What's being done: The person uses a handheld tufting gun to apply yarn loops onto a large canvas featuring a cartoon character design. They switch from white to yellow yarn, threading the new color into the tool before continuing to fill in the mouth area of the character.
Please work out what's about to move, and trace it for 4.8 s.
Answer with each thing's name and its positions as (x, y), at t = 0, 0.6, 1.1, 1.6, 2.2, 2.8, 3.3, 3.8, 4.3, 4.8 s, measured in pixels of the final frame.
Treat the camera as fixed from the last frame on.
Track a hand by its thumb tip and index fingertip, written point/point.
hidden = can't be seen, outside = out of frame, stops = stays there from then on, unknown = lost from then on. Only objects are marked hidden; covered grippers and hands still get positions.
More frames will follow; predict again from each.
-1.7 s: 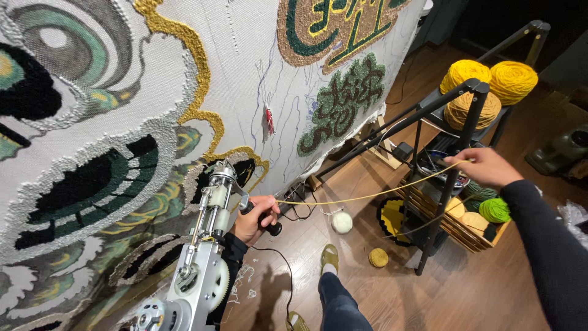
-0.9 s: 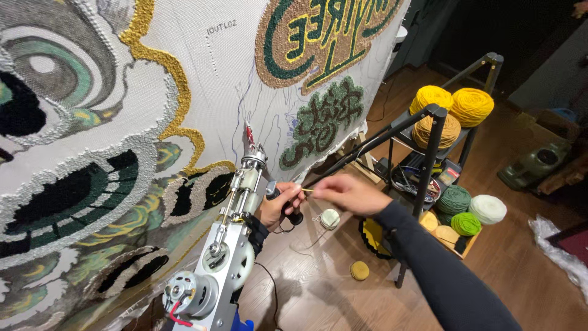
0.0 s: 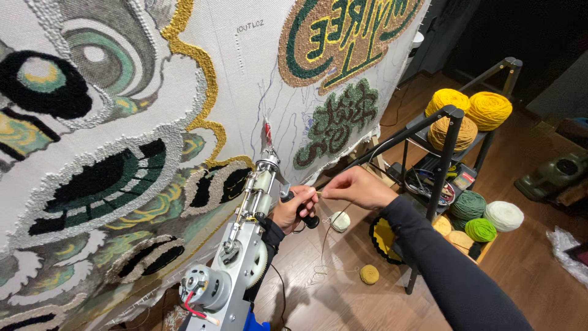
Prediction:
tufting gun with blue handle: (237, 256) (242, 254) (251, 260) (242, 265) (202, 241) (221, 237) (233, 236) (238, 246) (237, 252) (233, 250)
strand of yellow yarn: (320, 193) (281, 179) (273, 173) (286, 157) (255, 155) (261, 164) (270, 165) (275, 173) (275, 178) (266, 178)
wire yarn threader with red tassel: (267, 131) (267, 131) (267, 131) (267, 131) (267, 131) (268, 120) (283, 158) (281, 167) (264, 156) (251, 144)
left hand: (310, 190)/(313, 201) (312, 196)/(313, 202) (316, 201)/(316, 204) (311, 200)/(316, 202) (268, 159)/(281, 153) (279, 166)/(292, 165) (286, 170)/(299, 168) (295, 180)/(308, 177) (296, 188)/(309, 183) (293, 188)/(306, 182)
right hand: (326, 192)/(323, 193) (282, 176)/(281, 178) (274, 179)/(276, 169) (297, 146)/(295, 147) (297, 137)/(293, 140) (256, 80)/(259, 81) (262, 137)/(259, 140) (263, 140)/(258, 140) (253, 142)/(255, 146) (250, 126)/(245, 129)

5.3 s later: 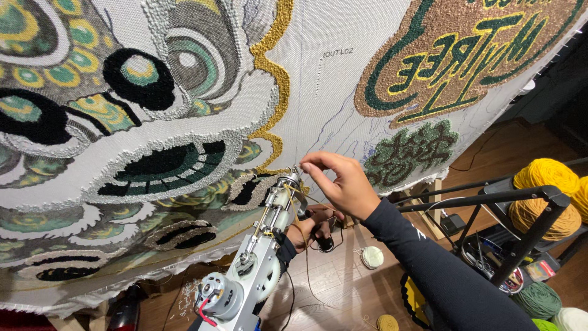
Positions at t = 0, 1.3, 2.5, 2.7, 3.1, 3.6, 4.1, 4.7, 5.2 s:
tufting gun with blue handle: (252, 259) (266, 272) (227, 261) (219, 252) (244, 245) (201, 261) (208, 271) (233, 254) (275, 236)
strand of yellow yarn: (311, 200) (323, 201) (313, 166) (317, 171) (311, 174) (286, 191) (234, 212) (267, 205) (249, 178)
wire yarn threader with red tassel: (299, 171) (310, 170) (363, 180) (386, 225) (346, 192) (355, 168) (317, 146) (334, 151) (334, 151)
left hand: (330, 212)/(339, 220) (330, 225)/(341, 225) (303, 195)/(314, 187) (294, 176)/(301, 172) (311, 177)/(318, 182) (264, 183)/(266, 192) (261, 189)/(262, 199) (278, 183)/(274, 187) (237, 185)/(242, 185)
right hand: (308, 168)/(304, 162) (308, 165)/(306, 158) (369, 182)/(370, 183) (362, 180)/(359, 184) (333, 183)/(328, 186) (364, 126)/(363, 126) (348, 108)/(350, 108) (342, 120)/(348, 117) (324, 261)/(310, 235)

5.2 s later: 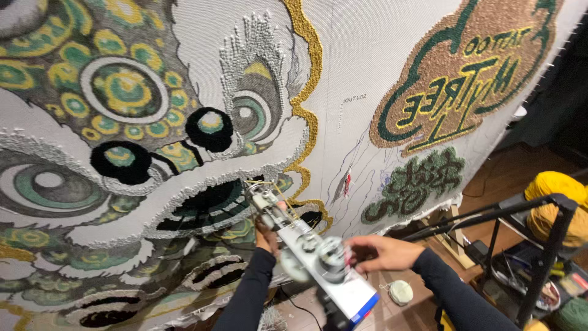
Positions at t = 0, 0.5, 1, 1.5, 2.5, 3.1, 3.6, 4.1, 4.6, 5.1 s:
tufting gun with blue handle: (311, 253) (369, 232) (470, 256) (495, 273) (449, 302) (470, 324) outside outside (390, 311) (389, 314)
strand of yellow yarn: (280, 204) (269, 209) (354, 260) (387, 293) outside outside outside outside outside outside
left hand: (270, 211)/(274, 211) (300, 243)/(299, 239) (418, 301)/(405, 286) outside/(400, 301) outside outside outside outside outside outside
right hand: (361, 268)/(345, 247) (426, 295)/(407, 275) (546, 264)/(521, 282) outside/(510, 262) (559, 263)/(457, 280) outside/(480, 301) outside outside (496, 276)/(420, 300) (483, 277)/(417, 300)

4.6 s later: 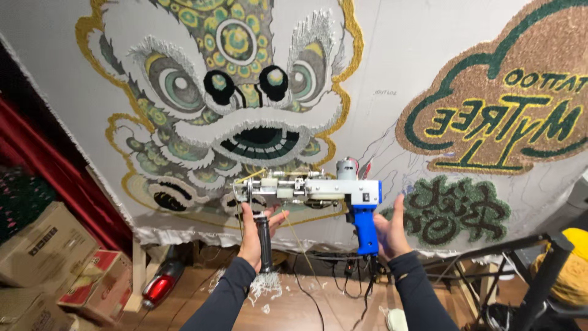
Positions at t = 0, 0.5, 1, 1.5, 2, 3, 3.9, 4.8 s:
tufting gun with blue handle: (322, 190) (324, 202) (302, 203) (272, 202) (270, 189) (260, 203) (282, 189) (292, 172)
strand of yellow yarn: (252, 175) (258, 182) (245, 174) (243, 220) (247, 221) (234, 230) (258, 217) (267, 206)
left hand: (242, 207)/(276, 207) (272, 215)/(280, 214) (263, 219)/(267, 218) (238, 210)/(245, 209) (241, 204)/(248, 199) (228, 213)/(235, 215) (257, 193)/(254, 202) (262, 179)/(268, 180)
right hand: (402, 199)/(353, 212) (404, 212)/(357, 223) (365, 228)/(328, 227) (308, 225)/(296, 219) (313, 211)/(296, 205) (304, 222)/(284, 213) (314, 215)/(303, 203) (282, 220)/(281, 215)

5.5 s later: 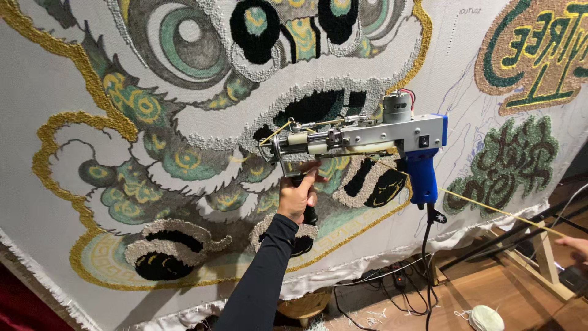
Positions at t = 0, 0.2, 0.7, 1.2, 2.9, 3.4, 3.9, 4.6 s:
tufting gun with blue handle: (367, 140) (362, 143) (362, 147) (370, 170) (289, 179) (322, 174) (348, 183) (388, 197)
strand of yellow yarn: (478, 203) (483, 203) (368, 240) (316, 251) (392, 108) (289, 222) (298, 259) (331, 249)
left hand: (312, 172)/(318, 163) (307, 176)/(313, 165) (309, 187)/(305, 166) (317, 201)/(317, 214) (244, 205)/(247, 207) (278, 197)/(274, 208) (305, 206)/(300, 218) (340, 207)/(336, 199)
right hand: (537, 242)/(522, 250) (523, 220)/(508, 231) (503, 175)/(471, 187) (423, 187)/(399, 190) (395, 88)/(399, 86) (389, 196)/(373, 192) (388, 199)/(388, 209) (424, 227)/(406, 234)

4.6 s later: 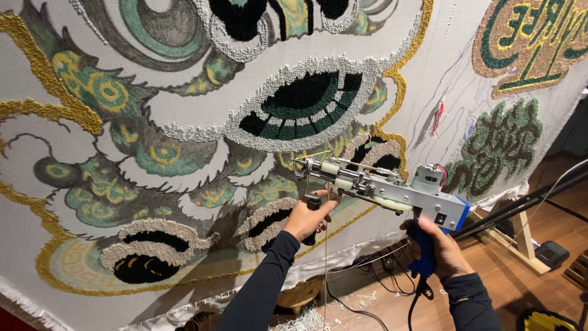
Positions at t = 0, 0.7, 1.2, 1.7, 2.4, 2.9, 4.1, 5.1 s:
tufting gun with blue handle: (386, 191) (364, 190) (356, 190) (359, 191) (407, 209) (436, 217) (388, 201) (388, 201)
strand of yellow yarn: (326, 248) (312, 244) (303, 245) (307, 242) (341, 250) (357, 256) (313, 237) (313, 242)
left hand: (335, 203)/(329, 194) (320, 199)/(313, 194) (310, 206)/(306, 202) (310, 208)/(310, 202) (356, 212)/(353, 211) (374, 208)/(363, 217) (331, 196)/(320, 200) (332, 198)/(320, 201)
right hand: (423, 222)/(403, 229) (398, 222)/(393, 226) (387, 222)/(384, 233) (389, 225)/(388, 232) (436, 249)/(432, 257) (463, 258)/(453, 271) (406, 229)/(380, 235) (410, 232)/(381, 237)

